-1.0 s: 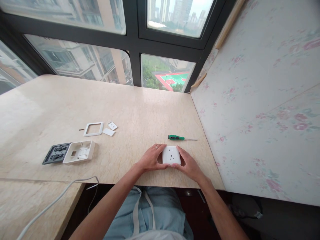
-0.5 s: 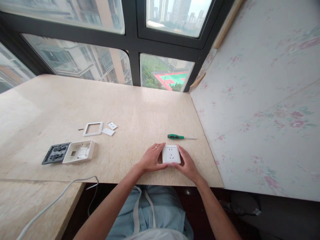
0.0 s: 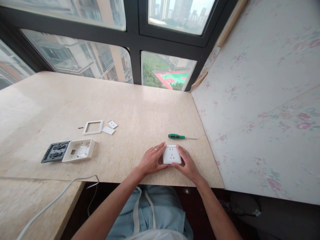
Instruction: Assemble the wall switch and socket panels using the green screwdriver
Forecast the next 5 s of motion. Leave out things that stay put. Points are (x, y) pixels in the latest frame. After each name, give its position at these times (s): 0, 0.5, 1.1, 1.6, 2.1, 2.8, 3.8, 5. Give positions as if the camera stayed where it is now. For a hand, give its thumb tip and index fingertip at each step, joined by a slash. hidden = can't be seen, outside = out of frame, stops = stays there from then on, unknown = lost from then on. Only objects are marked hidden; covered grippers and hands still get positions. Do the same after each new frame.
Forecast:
right hand: (172, 163)/(177, 145) (173, 163)/(177, 145) (174, 163)/(180, 144) (175, 165)/(182, 144) (175, 163)/(180, 144) (175, 164)/(176, 148) (175, 166)/(176, 151) (174, 167)/(175, 152)

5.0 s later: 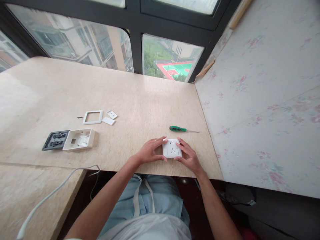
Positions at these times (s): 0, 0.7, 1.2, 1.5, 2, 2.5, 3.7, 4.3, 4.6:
assembled white wall socket: (172, 149) (172, 149) (172, 148) (172, 149) (172, 148) (172, 148) (185, 140) (209, 143) (209, 142)
left hand: (168, 161)/(169, 141) (167, 161)/(169, 141) (167, 159)/(169, 140) (168, 159)/(169, 140) (167, 159)/(167, 137) (167, 159)/(167, 138) (179, 150)/(177, 126) (203, 152)/(203, 130) (204, 152)/(203, 130)
right hand: (174, 158)/(176, 143) (174, 158)/(176, 144) (174, 158)/(175, 143) (174, 158)/(177, 140) (174, 158)/(179, 139) (174, 158)/(179, 139) (194, 163)/(194, 159) (191, 163)/(187, 162) (190, 163)/(186, 162)

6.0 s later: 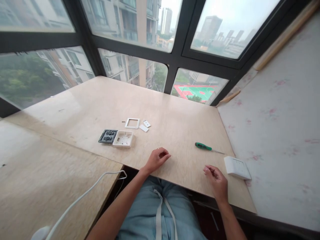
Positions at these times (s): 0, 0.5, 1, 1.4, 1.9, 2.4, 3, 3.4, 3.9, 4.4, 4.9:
white open mounting box: (123, 139) (123, 139) (125, 138) (151, 131) (187, 150) (189, 161) (185, 160) stops
left hand: (170, 155)/(168, 157) (167, 156)/(166, 159) (165, 156)/(165, 157) (168, 154)/(167, 156) (168, 155)/(167, 155) (180, 170)/(179, 152) (180, 167)/(180, 152) (180, 167)/(180, 150) (131, 136)/(131, 130) (116, 142)/(94, 137) (115, 144)/(90, 136)
right hand: (206, 168)/(205, 167) (145, 141)/(145, 134) (129, 148)/(127, 126) (151, 141)/(158, 119) (181, 159)/(200, 143) (181, 165)/(201, 158) (185, 167)/(194, 155) (186, 166)/(193, 155) (189, 167)/(193, 157) stops

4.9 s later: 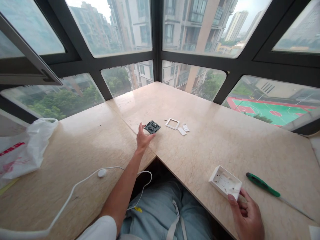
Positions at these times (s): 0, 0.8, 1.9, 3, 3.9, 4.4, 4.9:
dark gray socket mechanism plate: (152, 127) (227, 176) (228, 179) (227, 181) (227, 182) stops
left hand: (155, 134)/(142, 122) (218, 183)/(227, 157) (220, 185)/(230, 165) (219, 187)/(228, 166) (218, 189)/(226, 165) (205, 158)/(207, 155) (164, 128)/(164, 125)
right hand: (230, 194)/(239, 187) (234, 195)/(244, 188) (234, 195)/(239, 186) (229, 196)/(238, 186) (228, 196)/(240, 189) (233, 195)/(239, 189) (236, 196)/(238, 190)

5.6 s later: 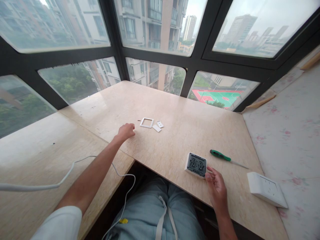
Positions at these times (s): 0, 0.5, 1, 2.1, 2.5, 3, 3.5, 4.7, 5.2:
small metal screw: hidden (169, 142) (192, 155) (195, 161) (194, 159) (193, 160) hidden hidden hidden
left hand: (133, 133)/(135, 131) (171, 141)/(171, 139) (190, 155)/(193, 156) (190, 159)/(196, 162) (191, 160)/(195, 160) (190, 161)/(193, 162) (193, 179)/(193, 149) unknown
right hand: (206, 174)/(207, 167) (208, 173)/(208, 167) (198, 175)/(209, 162) (201, 174)/(203, 164) (201, 174)/(203, 164) (201, 174)/(203, 164) (211, 173)/(210, 166) (136, 123)/(136, 119) (134, 123)/(135, 120)

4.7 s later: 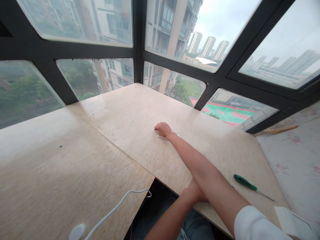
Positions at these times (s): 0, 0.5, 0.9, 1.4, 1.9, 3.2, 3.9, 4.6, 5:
small metal screw: hidden hidden (177, 139) (219, 168) (244, 189) (239, 193) stops
right hand: (154, 132)/(154, 127) (152, 132)/(153, 128) (177, 140)/(174, 136) (219, 173)/(215, 164) (247, 193)/(242, 186) (241, 196)/(234, 192) stops

